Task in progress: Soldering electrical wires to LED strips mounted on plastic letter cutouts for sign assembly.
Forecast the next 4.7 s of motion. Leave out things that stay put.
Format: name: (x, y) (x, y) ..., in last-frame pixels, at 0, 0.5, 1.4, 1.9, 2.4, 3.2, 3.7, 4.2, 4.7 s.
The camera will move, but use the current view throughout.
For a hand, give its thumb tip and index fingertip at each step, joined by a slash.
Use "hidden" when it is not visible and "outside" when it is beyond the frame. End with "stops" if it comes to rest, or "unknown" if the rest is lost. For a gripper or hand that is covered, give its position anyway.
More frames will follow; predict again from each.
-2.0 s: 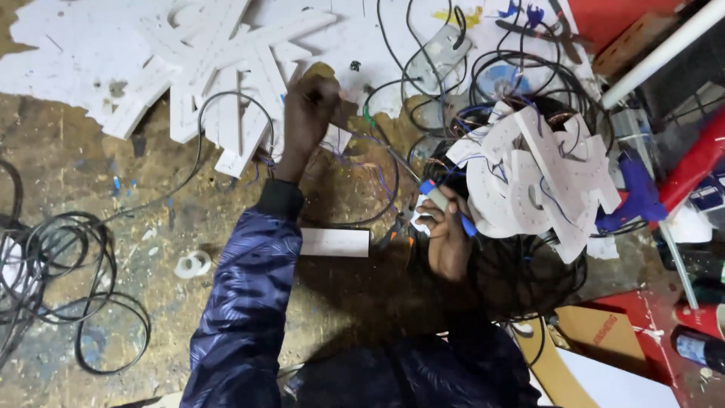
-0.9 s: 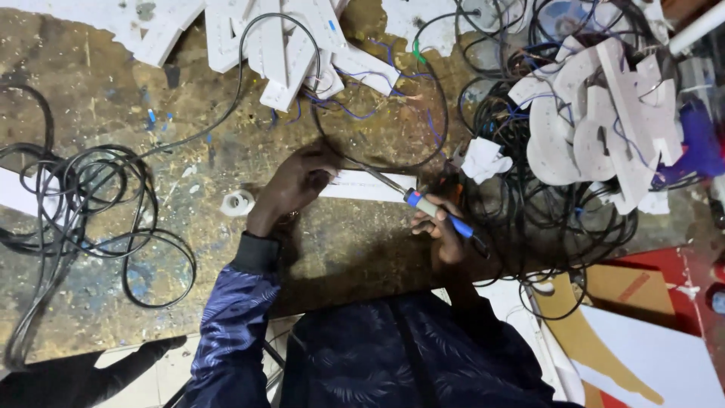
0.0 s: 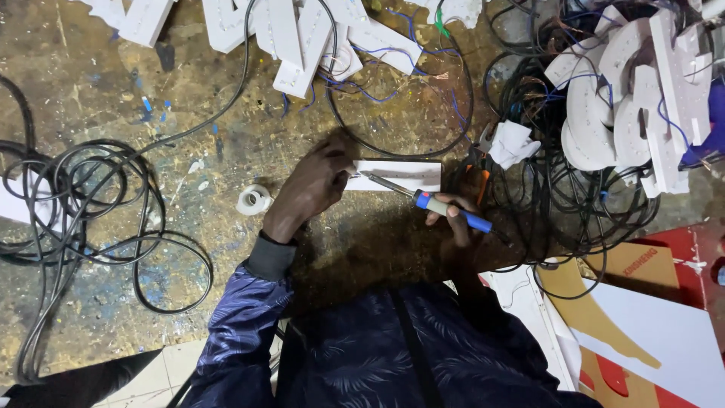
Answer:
blue and grey soldering iron: (431, 203) (429, 204) (430, 204) (434, 201) (433, 199) (430, 201) (443, 198) (431, 172) (430, 170)
right hand: (452, 208)/(438, 197) (449, 209)/(437, 198) (452, 209)/(439, 197) (457, 205)/(442, 193) (454, 206)/(442, 194) (453, 205)/(439, 194) (477, 195)/(453, 187) (461, 163)/(444, 168) (458, 158)/(442, 162)

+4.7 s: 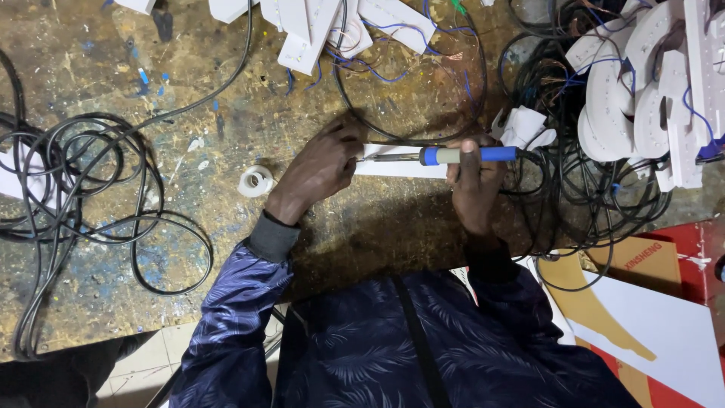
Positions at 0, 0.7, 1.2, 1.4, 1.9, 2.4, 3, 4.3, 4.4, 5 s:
blue and grey soldering iron: (438, 156) (441, 157) (444, 155) (441, 158) (463, 145) (511, 121) (486, 145) (525, 179) (540, 163) (509, 137)
white rectangular letter I with LED strip: (398, 162) (398, 162) (398, 162) (398, 162) (398, 162) (398, 162) (398, 162) (417, 155) (427, 159) (431, 171)
short blue wire lead: hidden hidden hidden hidden hidden hidden hidden (367, 157) (369, 159) (381, 167)
left hand: (361, 161)/(363, 160) (358, 161)/(364, 160) (355, 160)/(361, 159) (356, 160)/(362, 159) (361, 160)/(368, 161) (359, 160)/(365, 159) (361, 163)/(366, 161) (373, 172)/(375, 136) (375, 176)/(379, 140) (385, 186)/(393, 150)
right hand: (468, 144)/(451, 148) (472, 145)/(453, 150) (475, 143)/(456, 148) (471, 146)/(453, 151) (497, 138)/(477, 137) (540, 123)/(538, 125) (521, 143)/(502, 141) (579, 187)/(553, 178) (582, 199)/(572, 179) (505, 167)/(510, 150)

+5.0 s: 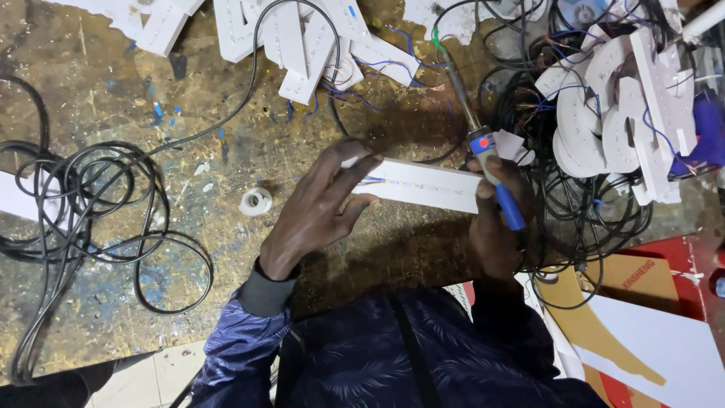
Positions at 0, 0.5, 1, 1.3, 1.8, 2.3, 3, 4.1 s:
blue and grey soldering iron: (485, 151) (490, 155) (486, 169) (487, 174) (494, 181) (497, 189) (693, 193) (536, 141)
white rectangular letter I with LED strip: (417, 184) (412, 161) (405, 172) (404, 175) (411, 176) (418, 185) (616, 138) (658, 88)
short blue wire lead: (370, 180) (338, 120) (333, 128) (330, 130) (340, 127) (369, 137) (683, 53) hidden
left hand: (374, 198)/(380, 164) (382, 180)/(360, 145) (374, 174)/(360, 155) (377, 179)/(360, 162) (384, 182)/(368, 161) (417, 193)/(416, 176) (658, 124)/(651, 94) (419, 138)/(417, 130)
right hand: (483, 178)/(486, 162) (480, 178)/(489, 164) (474, 196)/(480, 186) (472, 201)/(476, 195) (477, 211)/(481, 208) (480, 210)/(484, 205) (674, 216)/(687, 204) (530, 167)/(527, 160)

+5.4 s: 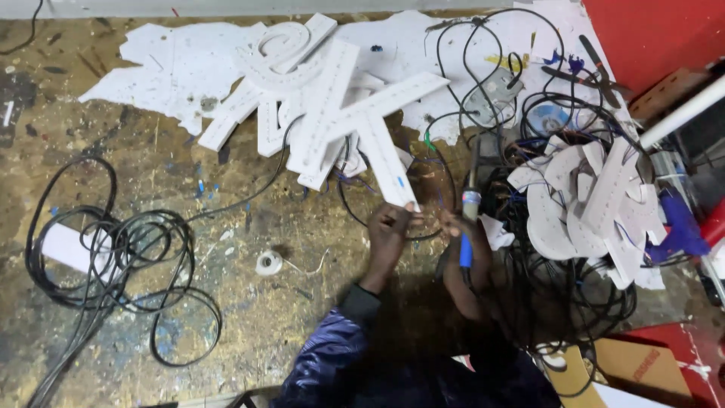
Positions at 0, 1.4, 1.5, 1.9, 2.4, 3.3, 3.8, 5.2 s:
blue and grey soldering iron: (470, 204) (441, 284) (429, 286) (458, 265) (431, 249) (387, 247) (398, 251) (410, 252)
white letter K with LED strips: (349, 118) (388, 285) (378, 290) (375, 283) (365, 275) (360, 271) (359, 270) (364, 283)
small white spool of solder wire: (268, 264) (285, 287) (309, 295) (375, 304) (328, 288) (229, 289) stops
left hand: (410, 205)/(412, 210) (287, 274)/(284, 272) (320, 272)/(317, 273) (383, 295)/(374, 283) (324, 283)/(335, 268) (362, 274)/(365, 271) (332, 255)/(331, 257) (315, 281)/(314, 281)
right hand: (450, 238)/(455, 221) (424, 317)/(425, 312) (413, 325)/(417, 316) (404, 294)/(425, 278) (405, 271)/(414, 274) (373, 271)/(381, 272) (371, 285)/(379, 279) (406, 281)/(398, 278)

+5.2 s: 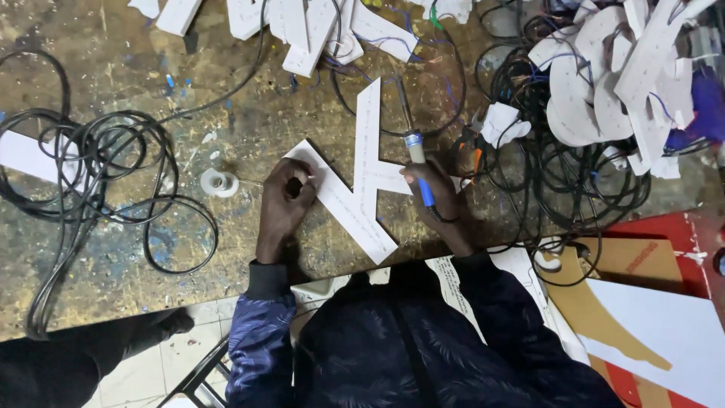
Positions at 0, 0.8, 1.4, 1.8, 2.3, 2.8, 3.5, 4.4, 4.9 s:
blue and grey soldering iron: (415, 145) (433, 152) (453, 154) (453, 161) (448, 164) (459, 164) (455, 168) (449, 163) (449, 165)
left hand: (312, 181)/(311, 181) (298, 164)/(299, 169) (295, 161)/(289, 167) (294, 159)/(290, 168) (303, 172)/(298, 177) (300, 168)/(296, 175) (305, 169)/(300, 177) (304, 173)/(305, 176) (316, 186)/(311, 187)
right hand: (410, 177)/(401, 175) (430, 173)/(441, 150) (477, 167)/(466, 150) (482, 168)/(462, 155) (482, 165)/(458, 157) (493, 165)/(467, 157) (490, 166)/(466, 160) (482, 163)/(459, 156) (481, 163)/(456, 156)

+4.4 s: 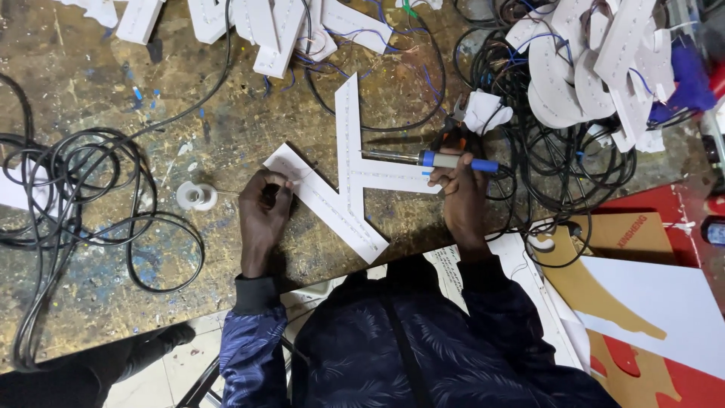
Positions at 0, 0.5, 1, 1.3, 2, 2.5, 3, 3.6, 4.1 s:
blue and grey soldering iron: (435, 159) (434, 160) (436, 164) (432, 165) (432, 164) (441, 161) (438, 158) (410, 174) (420, 193)
left hand: (287, 182)/(288, 185) (300, 194)/(296, 195) (292, 187)/(291, 190) (295, 194)/(293, 194) (290, 205)/(290, 203) (281, 177)/(279, 181) (317, 146)/(309, 148) (285, 160)/(281, 160) (295, 137)/(291, 143)
right hand: (467, 156)/(445, 150) (467, 156)/(442, 151) (469, 159)/(444, 156) (466, 161)/(441, 156) (464, 159)/(439, 155) (476, 158)/(448, 152) (471, 156)/(446, 151) (401, 204)/(404, 182) (411, 217)/(411, 203)

